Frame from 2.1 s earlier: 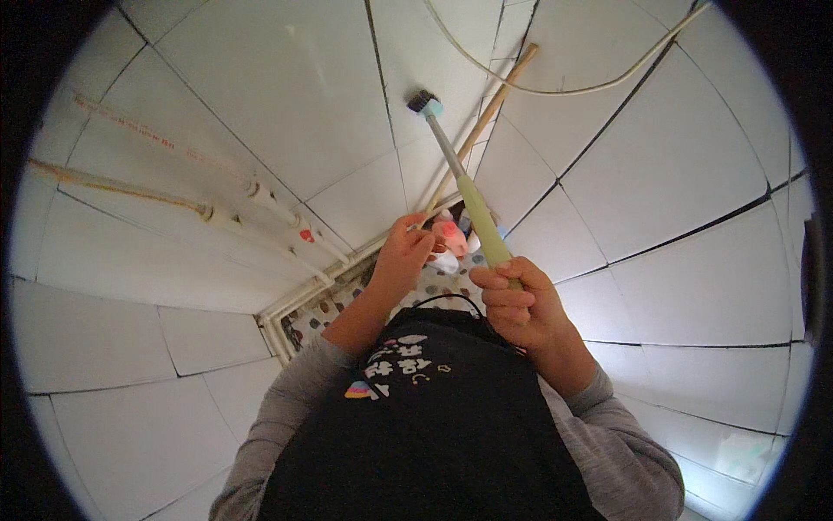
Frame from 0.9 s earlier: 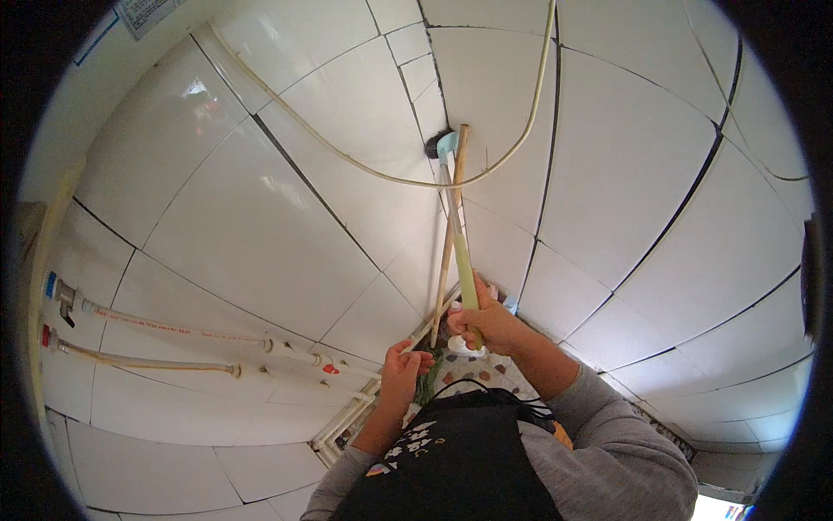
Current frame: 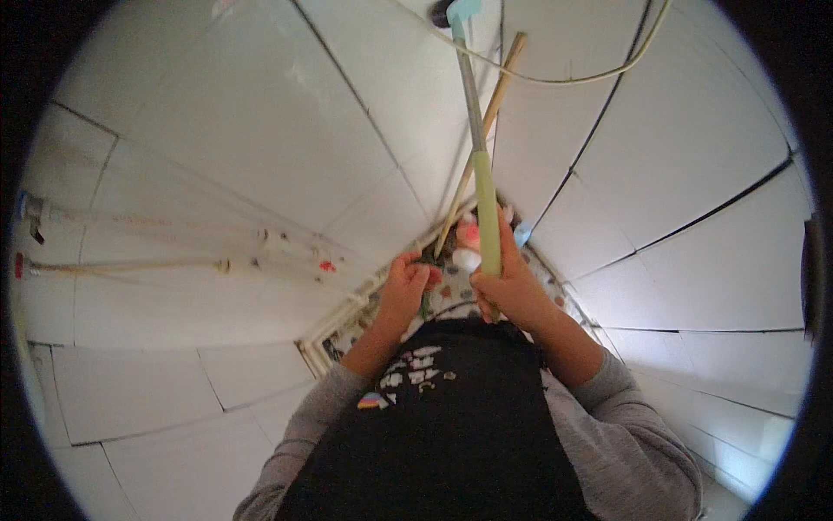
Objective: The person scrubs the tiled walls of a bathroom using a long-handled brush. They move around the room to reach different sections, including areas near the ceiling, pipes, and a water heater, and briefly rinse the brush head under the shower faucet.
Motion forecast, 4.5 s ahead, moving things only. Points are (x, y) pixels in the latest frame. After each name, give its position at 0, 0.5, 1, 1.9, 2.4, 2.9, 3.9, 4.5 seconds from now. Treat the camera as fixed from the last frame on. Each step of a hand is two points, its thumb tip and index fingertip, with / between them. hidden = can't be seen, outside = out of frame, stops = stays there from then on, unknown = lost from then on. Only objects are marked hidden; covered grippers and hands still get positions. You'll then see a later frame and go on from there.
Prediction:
long-handled scrub brush with blue head and green grip: (478, 143) (494, 235) (400, 226) (454, 175) (442, 193) (404, 237) (368, 229) (370, 258)
left hand: (422, 268)/(418, 256) (325, 327)/(321, 320) (307, 350)/(306, 344) (348, 298)/(345, 295) (349, 297)/(345, 295) (347, 327)/(342, 325) (350, 401)/(349, 399) (357, 400)/(355, 400)
right hand: (479, 285)/(494, 219) (572, 318)/(557, 277) (457, 241)/(443, 242) (496, 150)/(476, 173) (476, 165)/(463, 189) (448, 204)/(426, 211) (386, 190)/(374, 202) (388, 219)/(372, 223)

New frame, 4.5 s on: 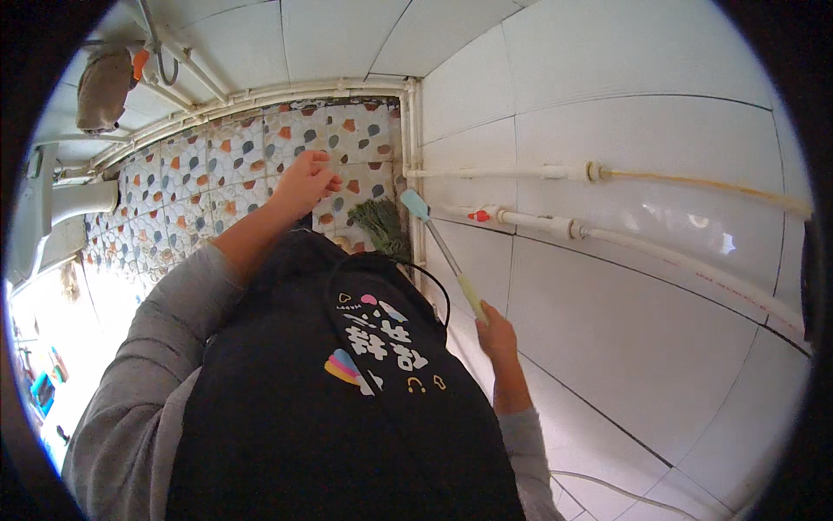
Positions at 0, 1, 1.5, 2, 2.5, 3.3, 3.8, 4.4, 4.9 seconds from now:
long-handled scrub brush with blue head and green grip: (457, 271) (621, 150) (651, 129) (655, 143) (729, 149) (724, 74) (722, 233) (733, 209) (647, 176)
left hand: (330, 170)/(329, 159) (332, 172)/(330, 158) (324, 156)/(323, 144) (586, 196)/(652, 170) (728, 254)/(731, 207) (712, 100)/(701, 81) (703, 265)/(718, 267) (718, 247)/(734, 236) (629, 211)/(643, 199)
right hand: (477, 320)/(484, 300) (542, 271)/(586, 254) (580, 260)/(608, 238) (551, 359)/(573, 314) unknown

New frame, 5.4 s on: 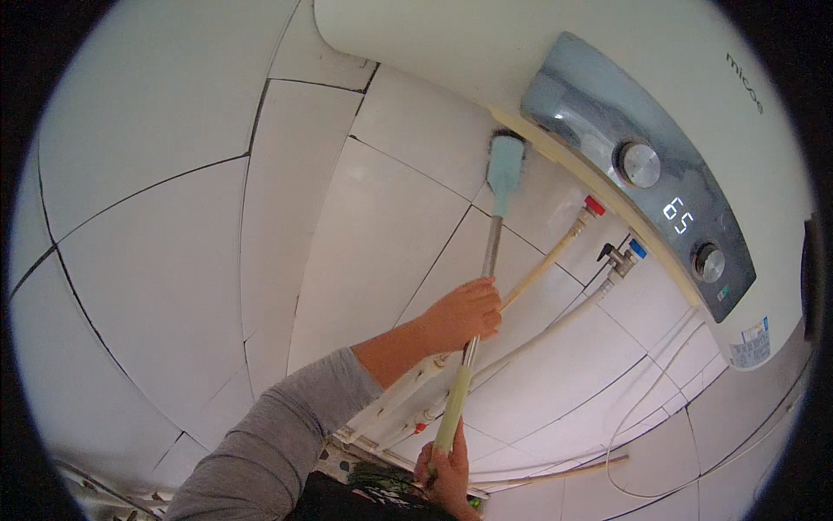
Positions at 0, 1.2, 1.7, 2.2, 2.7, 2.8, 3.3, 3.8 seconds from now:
long-handled scrub brush with blue head and green grip: (478, 315) (354, 373) (356, 314) (320, 299) (307, 373) (303, 380) (317, 309) (323, 178)
left hand: (493, 334)/(490, 325) (359, 369)/(354, 364) (357, 318)/(351, 309) (329, 304)/(326, 302) (323, 385)/(321, 380) (321, 392)/(319, 387) (331, 322)/(330, 317) (324, 182)/(323, 182)
right hand: (435, 446)/(457, 417) (418, 442)/(415, 457) (403, 436)/(407, 401) (382, 428)/(381, 392) (391, 442)/(384, 418) (391, 446)/(383, 424) (401, 416)/(403, 385) (396, 347)/(399, 307)

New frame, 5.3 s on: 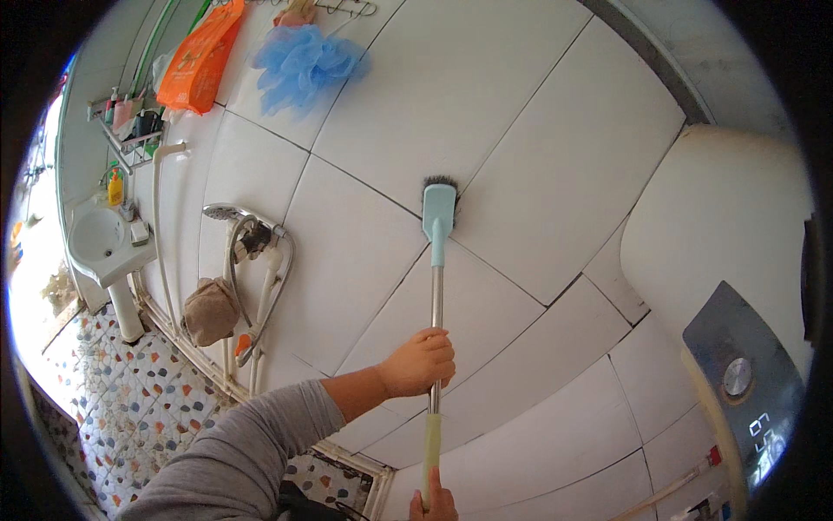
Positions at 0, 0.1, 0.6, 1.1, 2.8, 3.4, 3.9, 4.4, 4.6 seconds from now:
long-handled scrub brush with blue head and green grip: (436, 365) (424, 375) (443, 325) (426, 253) (375, 414) (359, 446) (404, 393) (361, 441) (343, 453)
left hand: (447, 374)/(442, 373) (435, 388)/(432, 386) (444, 338)/(437, 330) (423, 267)/(414, 263) (384, 425)/(385, 420) (365, 454)/(367, 451) (407, 406)/(409, 403) (363, 451)/(365, 449) (345, 461)/(346, 459)
right hand: (415, 498)/(426, 490) (408, 508)/(422, 492) (408, 477)/(433, 455) (399, 430)/(431, 402) outside outside (349, 520)/(370, 508) outside outside

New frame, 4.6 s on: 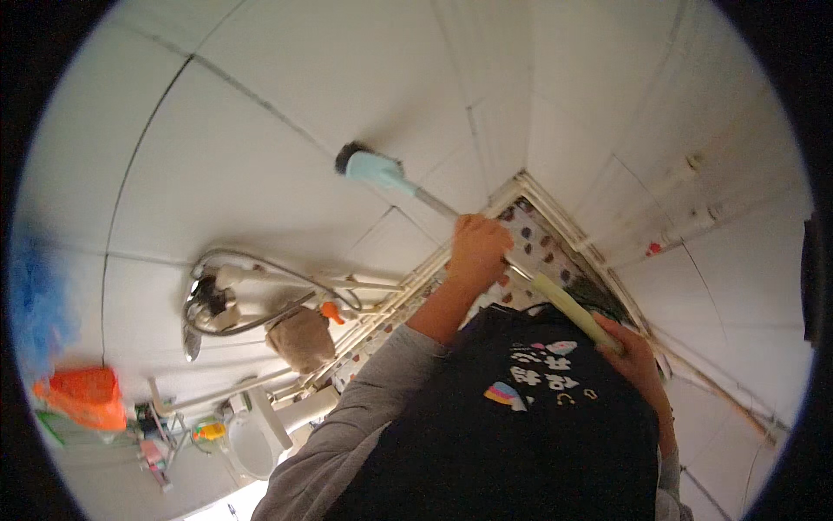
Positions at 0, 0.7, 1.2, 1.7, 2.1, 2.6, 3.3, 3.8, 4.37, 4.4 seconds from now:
long-handled scrub brush with blue head and green grip: (492, 247) (455, 234) (449, 248) (444, 241) (422, 256) (425, 256) (440, 214) (406, 236) (389, 271) (388, 274)
left hand: (502, 247)/(501, 246) (470, 225)/(462, 230) (456, 242)/(453, 243) (464, 216)/(458, 219) (444, 232)/(460, 235) (438, 239)/(442, 240) (457, 193)/(465, 193) (417, 214)/(431, 215) (394, 246)/(406, 246) (395, 250)/(407, 250)
right hand: (600, 350)/(598, 315) (580, 275)/(550, 253) (542, 271)/(515, 253) (517, 288)/(500, 275) (461, 298)/(457, 280) (438, 257)/(439, 261) (455, 203)/(460, 208) (421, 212)/(422, 227) (408, 260)/(408, 269) (408, 264)/(410, 273)

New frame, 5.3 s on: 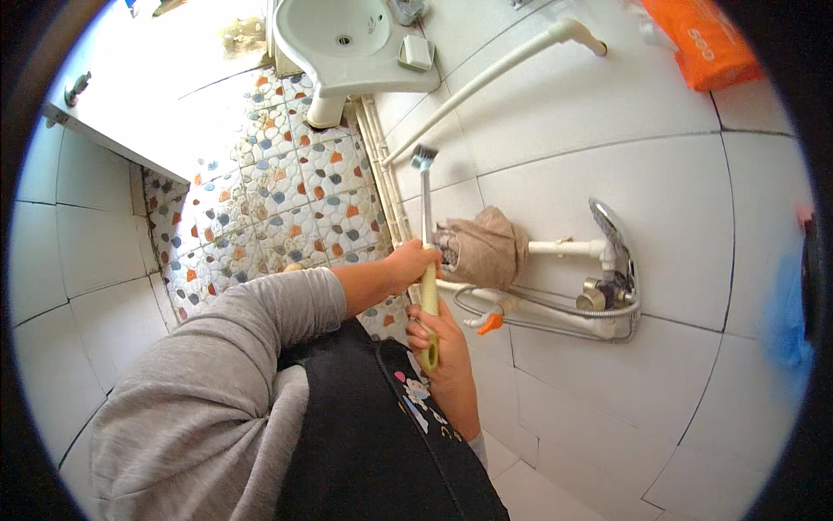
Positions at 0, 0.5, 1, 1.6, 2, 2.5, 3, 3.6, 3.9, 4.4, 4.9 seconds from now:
long-handled scrub brush with blue head and green grip: (428, 247) (510, 248) (547, 259) (559, 246) (541, 252) (474, 219) (423, 198) (476, 259) (473, 263) (473, 211) (457, 217)
chrome handheld shower head: (612, 232) (612, 232) (612, 232) (612, 232) (612, 232) (612, 232) (622, 236) (615, 341) (525, 219) (526, 166) (518, 166)
left hand: (441, 256)/(438, 263) (514, 255)/(513, 263) (555, 258)/(549, 274) (583, 233)/(563, 247) (572, 252)/(546, 265) (496, 223)/(486, 232) (445, 194)/(436, 199) (508, 270)/(501, 264) (498, 253)/(507, 262) (505, 208)/(513, 213) (490, 219)/(496, 221)
right hand: (426, 317)/(424, 291) (516, 391)/(546, 339) (541, 410)/(536, 376) (485, 454)/(503, 415) (417, 435)/(445, 420) (600, 418)/(609, 395) (623, 300)/(630, 296) (527, 360)/(565, 374) (461, 298)/(516, 290) (590, 330)/(579, 316) (593, 298)/(585, 281)

